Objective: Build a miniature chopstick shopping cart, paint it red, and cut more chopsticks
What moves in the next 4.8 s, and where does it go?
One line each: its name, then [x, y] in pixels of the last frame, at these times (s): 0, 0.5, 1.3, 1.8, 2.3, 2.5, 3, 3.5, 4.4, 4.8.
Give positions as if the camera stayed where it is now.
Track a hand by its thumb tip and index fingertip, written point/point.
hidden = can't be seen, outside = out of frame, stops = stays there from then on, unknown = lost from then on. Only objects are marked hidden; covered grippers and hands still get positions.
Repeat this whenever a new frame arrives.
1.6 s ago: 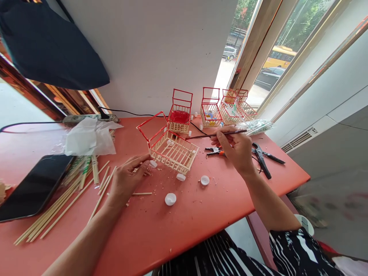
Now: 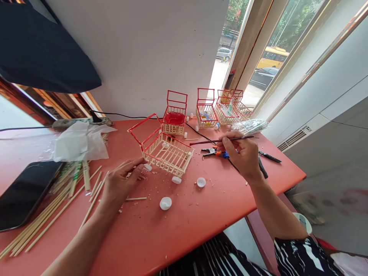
thin dark paintbrush: [221, 140] [223, 144] [227, 143] [224, 155] [223, 159] [224, 160] [226, 159] [226, 155] [228, 159] [226, 149]
right hand: [223, 138]/[221, 142] [224, 141]/[222, 144] [229, 142]/[226, 145] [225, 156]/[219, 157] [225, 161]/[218, 161] [226, 161]/[220, 162] [228, 160]/[222, 160] [229, 155]/[224, 155] [231, 157]/[226, 159] [232, 145]/[229, 147]

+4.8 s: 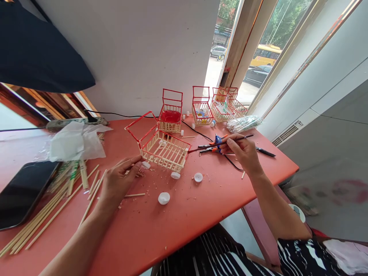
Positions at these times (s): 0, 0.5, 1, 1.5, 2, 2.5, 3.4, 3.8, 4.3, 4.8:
thin dark paintbrush: [221, 143] [221, 146] [221, 148] [218, 153] [219, 153] [219, 155] [219, 156] [218, 156] [214, 152] [201, 151]
right hand: [226, 139]/[224, 142] [228, 141]/[225, 144] [229, 143]/[226, 145] [228, 148]/[225, 150] [228, 150]/[224, 152] [229, 150]/[226, 152] [229, 150]/[226, 153] [229, 150]/[226, 153] [225, 147]/[220, 149] [207, 147]/[205, 150]

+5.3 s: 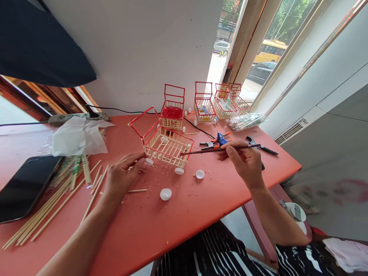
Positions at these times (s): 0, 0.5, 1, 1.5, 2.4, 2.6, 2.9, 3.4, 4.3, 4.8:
thin dark paintbrush: [221, 150] [190, 145] [205, 150] [221, 156] [213, 102] [192, 98] [187, 104] [188, 101] [193, 103] [197, 125]
right hand: [225, 146]/[221, 150] [194, 144]/[190, 148] [209, 148]/[205, 152] [223, 153]/[219, 156] [211, 98]/[210, 104] [190, 92]/[191, 98] [186, 101]/[186, 104] [187, 101]/[186, 103] [191, 101]/[191, 104] [205, 116]/[204, 122]

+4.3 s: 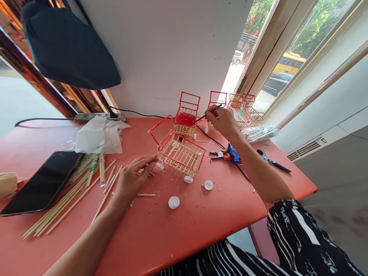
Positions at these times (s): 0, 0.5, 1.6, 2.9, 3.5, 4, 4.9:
thin dark paintbrush: [207, 114] [213, 139] [197, 145] [207, 153] [224, 163] [229, 165] [234, 171]
right hand: [206, 112]/[205, 115] [222, 132]/[220, 136] [202, 141]/[200, 145] [211, 151]/[208, 153] [227, 160]/[224, 164] [233, 163]/[229, 165] [238, 169]/[232, 171]

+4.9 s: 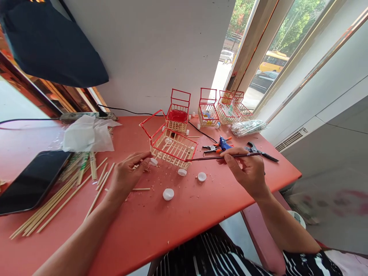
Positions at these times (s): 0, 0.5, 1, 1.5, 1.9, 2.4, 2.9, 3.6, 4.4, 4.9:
thin dark paintbrush: [223, 157] [227, 157] [229, 160] [232, 161] [231, 162] [230, 160] [229, 155] [190, 137] [188, 143] [188, 137]
right hand: [226, 155]/[221, 157] [231, 155]/[226, 157] [232, 159]/[226, 161] [235, 160]/[229, 162] [236, 160]/[230, 161] [236, 159]/[230, 160] [236, 151]/[231, 153] [194, 134]/[193, 138] [190, 143]/[186, 147] [191, 134]/[186, 141]

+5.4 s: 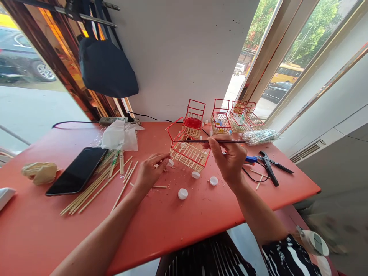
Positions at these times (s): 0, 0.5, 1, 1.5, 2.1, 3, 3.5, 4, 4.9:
thin dark paintbrush: [208, 141] [208, 143] [208, 140] [209, 143] [207, 136] [210, 129] [212, 131] stops
right hand: [210, 139]/[206, 145] [209, 139]/[205, 145] [211, 137]/[207, 143] [212, 141]/[206, 145] [210, 134]/[205, 139] [213, 126]/[208, 129] [215, 129]/[210, 132] [214, 129]/[209, 130] [218, 129]/[213, 131]

